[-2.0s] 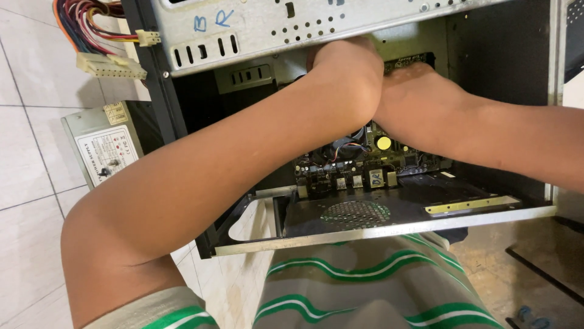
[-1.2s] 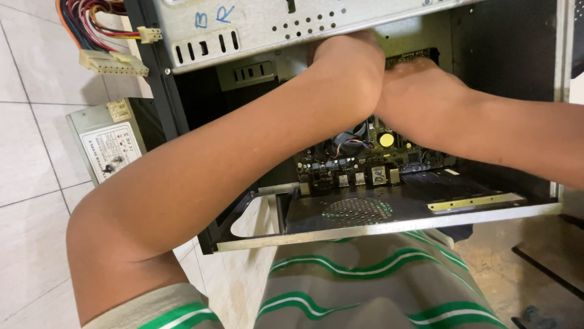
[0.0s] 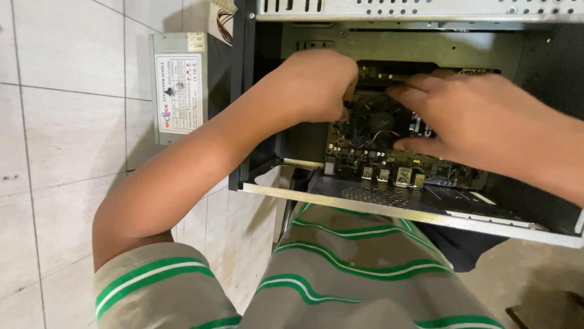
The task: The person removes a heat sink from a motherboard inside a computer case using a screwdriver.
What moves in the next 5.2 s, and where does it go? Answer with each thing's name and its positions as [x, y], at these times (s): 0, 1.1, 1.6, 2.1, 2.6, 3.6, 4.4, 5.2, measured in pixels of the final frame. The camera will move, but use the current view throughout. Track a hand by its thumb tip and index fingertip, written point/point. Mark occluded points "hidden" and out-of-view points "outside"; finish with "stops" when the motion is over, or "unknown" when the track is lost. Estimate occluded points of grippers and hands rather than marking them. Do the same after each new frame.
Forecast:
left hand: [340, 115]/[327, 105] [398, 153]/[404, 94] [336, 93]/[332, 107] [356, 108]/[356, 99] [369, 114]/[366, 97] [374, 116]/[369, 97] [371, 114]/[373, 100] [373, 113]/[367, 105]
right hand: [404, 149]/[396, 91] [463, 126]/[471, 138] [438, 119]/[427, 114] [440, 129]/[434, 120] [448, 130]/[446, 122] [473, 114]/[456, 115] [483, 121]/[487, 125] [465, 125]/[486, 118]

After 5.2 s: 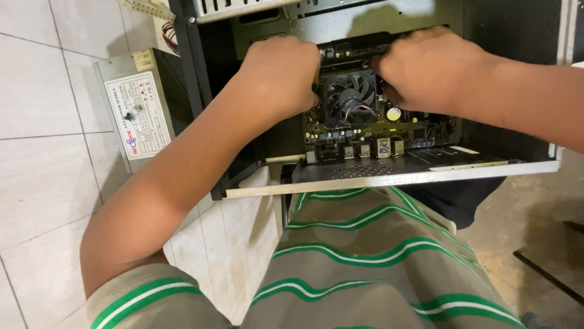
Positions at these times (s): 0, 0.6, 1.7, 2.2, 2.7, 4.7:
left hand: [305, 99]/[294, 93] [306, 100]/[304, 89] [309, 101]/[304, 95] [307, 100]/[296, 97] [395, 146]/[403, 100] [330, 132]/[338, 120]
right hand: [392, 90]/[409, 79] [406, 91]/[411, 88] [392, 96]/[413, 86] [399, 84]/[445, 90] outside [545, 128]/[531, 113]

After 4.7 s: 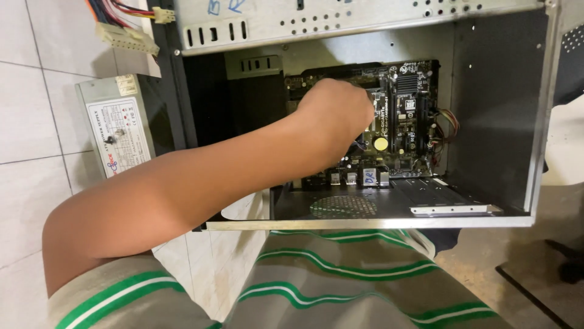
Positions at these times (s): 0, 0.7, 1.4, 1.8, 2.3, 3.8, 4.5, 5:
yellow-handled screwdriver: hidden [397, 141] [395, 144] [397, 156] [400, 156] [400, 157] [392, 155] [379, 158]
left hand: [324, 139]/[332, 127] [331, 135]/[336, 140] [330, 136]/[336, 142] [330, 136]/[335, 143] [329, 135]/[337, 141] [330, 140]/[339, 144] [334, 134]/[338, 142] [334, 141]/[345, 143]
right hand: [529, 146]/[517, 131] [392, 156]/[385, 135] [389, 157]/[383, 141] [388, 165]/[382, 148] [390, 162]/[385, 147] [391, 166]/[388, 154] [380, 171]/[386, 156] [426, 158]/[418, 168]

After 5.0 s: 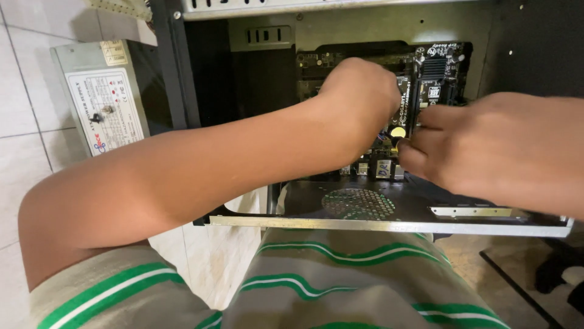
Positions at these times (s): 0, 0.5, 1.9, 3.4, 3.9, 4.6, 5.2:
yellow-handled screwdriver: [403, 146] [403, 146] [424, 140] [421, 138] [419, 135] stops
left hand: [352, 124]/[362, 127] [357, 113]/[362, 122] [353, 110]/[358, 120] [350, 129]/[362, 117] [356, 125]/[410, 96] [366, 136]/[384, 122] [364, 142]/[383, 125]
right hand: [458, 150]/[448, 161] [441, 155]/[460, 168] [400, 163]/[487, 158] [427, 153]/[442, 138] [426, 149]/[448, 132] [428, 146]/[452, 127] [425, 148]/[449, 128]

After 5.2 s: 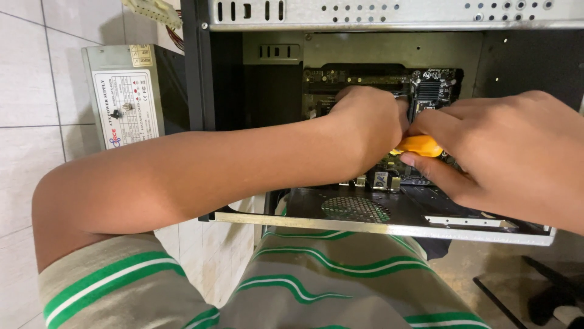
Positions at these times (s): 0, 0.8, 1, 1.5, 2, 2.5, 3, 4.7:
yellow-handled screwdriver: [417, 145] [415, 150] [415, 151] [413, 159] [413, 153] [412, 150] hidden hidden
left hand: [363, 153]/[381, 139] [358, 165]/[388, 144] [366, 162]/[400, 135] [381, 144]/[390, 142] [382, 145]/[389, 137] [376, 138]/[380, 142] [385, 142]/[388, 138] [358, 151]/[377, 143]
right hand: [419, 159]/[440, 141] [480, 164]/[420, 145] [414, 171]/[455, 165] [432, 159]/[446, 159] [445, 175]/[432, 165] [477, 177]/[425, 154] [468, 181]/[414, 163] outside

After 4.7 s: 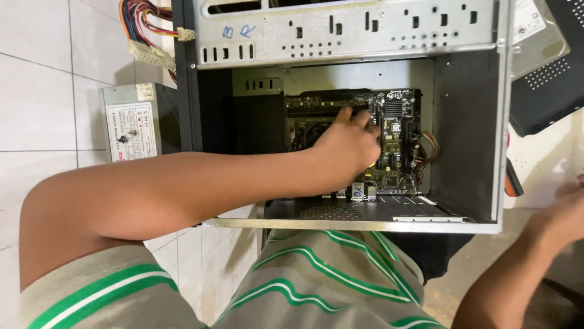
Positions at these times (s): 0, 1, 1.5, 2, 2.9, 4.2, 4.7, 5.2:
left hand: [337, 167]/[354, 160] [345, 162]/[356, 160] [344, 161]/[360, 154] [341, 160]/[355, 156] [347, 148]/[353, 136] [326, 121]/[327, 131] [278, 145]/[296, 115] [280, 121]/[293, 118]
right hand: outside/[581, 190] [565, 178]/[556, 177] [555, 179]/[547, 179] [545, 181]/[536, 180] [533, 178]/[526, 178] [483, 164]/[483, 167] unknown

